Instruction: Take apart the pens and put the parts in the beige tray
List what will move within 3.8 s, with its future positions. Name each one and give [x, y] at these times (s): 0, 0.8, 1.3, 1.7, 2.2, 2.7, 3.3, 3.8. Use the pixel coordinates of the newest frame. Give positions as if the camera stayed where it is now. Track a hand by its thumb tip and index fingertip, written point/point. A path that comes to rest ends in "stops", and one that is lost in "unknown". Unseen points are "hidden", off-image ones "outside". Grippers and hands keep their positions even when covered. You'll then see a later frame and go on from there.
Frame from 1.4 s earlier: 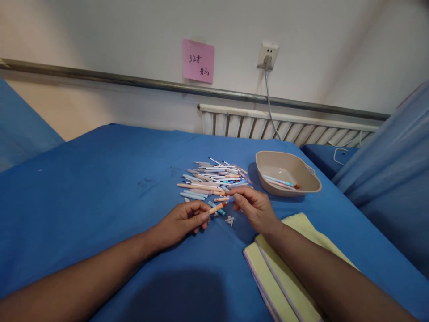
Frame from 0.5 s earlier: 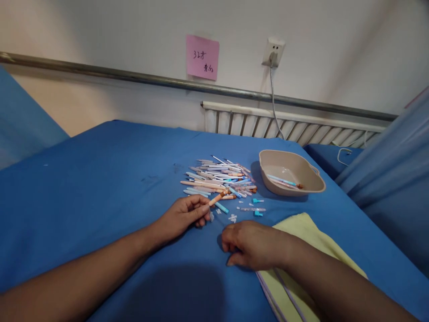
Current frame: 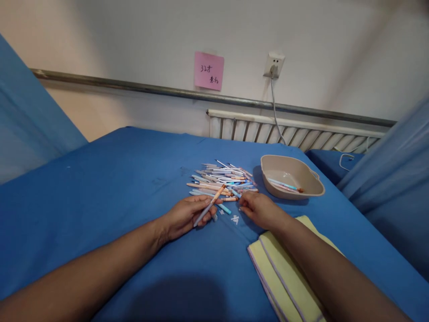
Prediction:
light blue pen barrel with white refill: [202, 215] [214, 196] [212, 198] [211, 199] [211, 200] [210, 204] [213, 205] [213, 207]
peach pen upper section with orange end: [219, 193] [234, 188] [233, 191] [233, 193] [234, 196] [235, 193] [231, 198] [230, 197]
left hand: [214, 200]/[220, 203] [217, 200]/[216, 196] [212, 204]/[214, 198] [210, 205]/[214, 198] [212, 205]/[213, 204] [215, 209]/[215, 195] [214, 206]/[216, 212] [215, 206]/[216, 219]
right hand: [244, 209]/[240, 207] [231, 189]/[230, 192] [227, 191]/[228, 194] [228, 193]/[228, 196] [223, 198]/[224, 198] [224, 196]/[224, 199] [220, 203]/[220, 201] [220, 202]/[220, 202]

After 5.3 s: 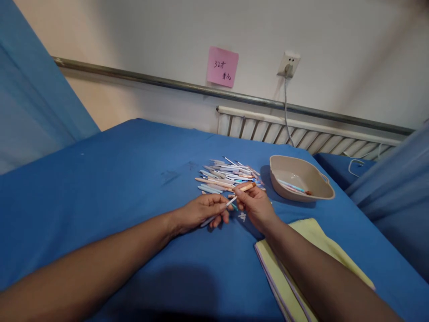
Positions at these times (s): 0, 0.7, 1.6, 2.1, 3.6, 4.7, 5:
light blue pen barrel with white refill: [213, 217] [215, 211] [207, 203] [211, 213] [205, 220] [216, 193] [219, 197]
peach pen upper section with orange end: [246, 187] [251, 184] [239, 205] hidden hidden [241, 206] [241, 206]
left hand: [230, 205]/[232, 210] [228, 202]/[226, 207] [221, 191]/[218, 192] [226, 201]/[226, 205] [226, 206]/[226, 205] [222, 194]/[219, 196] [221, 199]/[220, 202]
right hand: [237, 190]/[237, 191] [244, 185]/[241, 192] [239, 205]/[248, 207] [233, 196]/[230, 191] [229, 199]/[231, 204] [252, 188]/[250, 187] [242, 197]/[235, 192]

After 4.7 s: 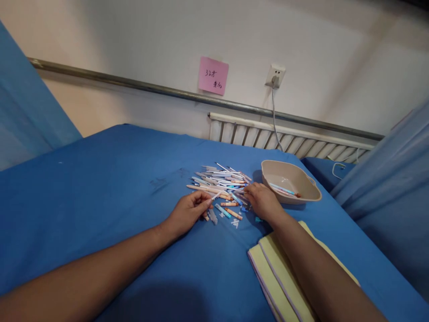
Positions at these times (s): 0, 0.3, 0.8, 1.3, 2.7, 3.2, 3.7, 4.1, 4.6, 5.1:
light blue pen barrel with white refill: [208, 201] [212, 205] [208, 215] [208, 218] [211, 208] [202, 204] [211, 211] [210, 209] [206, 199] [207, 201]
left hand: [215, 202]/[212, 204] [214, 207]/[213, 211] [212, 220]/[222, 203] [212, 222]/[224, 202] [211, 202]/[210, 197] [211, 209]/[204, 203] [213, 214]/[217, 217] [212, 213]/[215, 215] [210, 202]/[210, 203] [212, 203]/[210, 204]
right hand: [245, 195]/[243, 194] [235, 204]/[228, 199] [227, 215]/[220, 210] [227, 217]/[220, 215] [229, 211]/[222, 207] [229, 209]/[223, 208] [228, 212]/[225, 208] [234, 206]/[233, 205] [240, 201]/[240, 199] [231, 211]/[232, 209]

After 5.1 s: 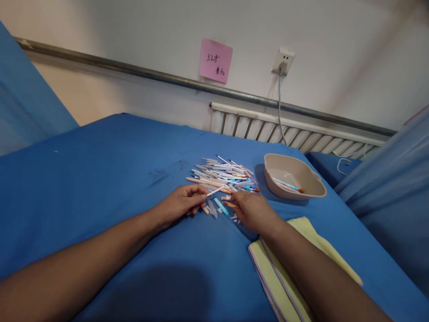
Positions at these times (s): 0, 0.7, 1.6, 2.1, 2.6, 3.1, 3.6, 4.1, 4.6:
light blue pen barrel with white refill: [206, 195] [205, 195] [212, 203] [205, 211] [213, 205] [206, 202] [209, 197] [214, 202] [215, 206]
peach pen upper section with orange end: [231, 205] [231, 192] [229, 197] [225, 210] [232, 201] [232, 202] [234, 200] [231, 203] [231, 198]
left hand: [211, 197]/[210, 198] [209, 198]/[210, 196] [215, 207]/[217, 205] [218, 217]/[218, 207] [214, 202]/[207, 211] [214, 207]/[209, 202] [212, 200]/[213, 189] [214, 199]/[210, 206] [216, 214]/[218, 210]
right hand: [231, 205]/[232, 203] [233, 199]/[233, 195] [230, 199]/[234, 195] [219, 214]/[214, 212] [225, 205]/[224, 201] [226, 205]/[225, 203] [227, 203]/[225, 200] [226, 207]/[223, 203] [225, 204]/[225, 198]

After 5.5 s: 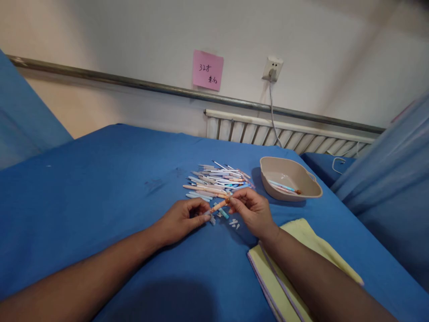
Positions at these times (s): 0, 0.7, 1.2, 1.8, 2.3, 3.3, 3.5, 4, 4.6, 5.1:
light blue pen barrel with white refill: [206, 214] [208, 211] [207, 204] [197, 204] [204, 203] [207, 212] stops
peach pen upper section with orange end: [219, 206] [220, 203] [215, 193] [208, 188] [213, 196] [219, 205] stops
turquoise pen topper: hidden hidden [259, 217] [257, 216] [240, 202] [231, 195] [230, 196] [228, 202] [231, 197] [232, 199]
left hand: [212, 217]/[212, 218] [214, 215]/[214, 219] [212, 207]/[214, 204] [205, 191]/[212, 203] [210, 202]/[210, 208] [214, 213]/[213, 218] stops
right hand: [231, 200]/[232, 201] [223, 210]/[220, 209] [257, 200]/[251, 201] [262, 214]/[260, 212] [242, 202]/[236, 196] [235, 197]/[231, 191] [234, 197]/[230, 193] [230, 204]/[225, 199] [234, 198]/[231, 196] [233, 201]/[232, 202]

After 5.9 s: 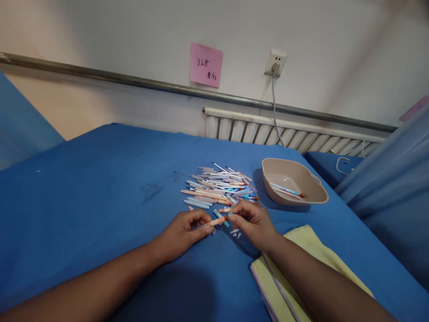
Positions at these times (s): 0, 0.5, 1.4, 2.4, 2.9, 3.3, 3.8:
light blue pen barrel with white refill: [207, 225] [208, 224] [208, 230] [207, 220] [222, 189] [245, 179] [283, 167]
peach pen upper section with orange end: [219, 221] [220, 218] [221, 225] [218, 213] [232, 182] [255, 174] [295, 165]
turquoise pen topper: [230, 216] [233, 208] hidden [231, 202] [244, 171] [269, 165] [312, 164]
left hand: [214, 230]/[213, 231] [216, 228]/[215, 230] [216, 233]/[215, 238] [216, 221]/[215, 228] [233, 190]/[228, 194] [257, 178]/[251, 179] [292, 168]/[288, 170]
right hand: [229, 218]/[231, 220] [235, 209]/[234, 211] [229, 218]/[236, 227] [251, 196]/[236, 208] [243, 198]/[235, 215] [232, 205]/[229, 216] [225, 212]/[228, 219]

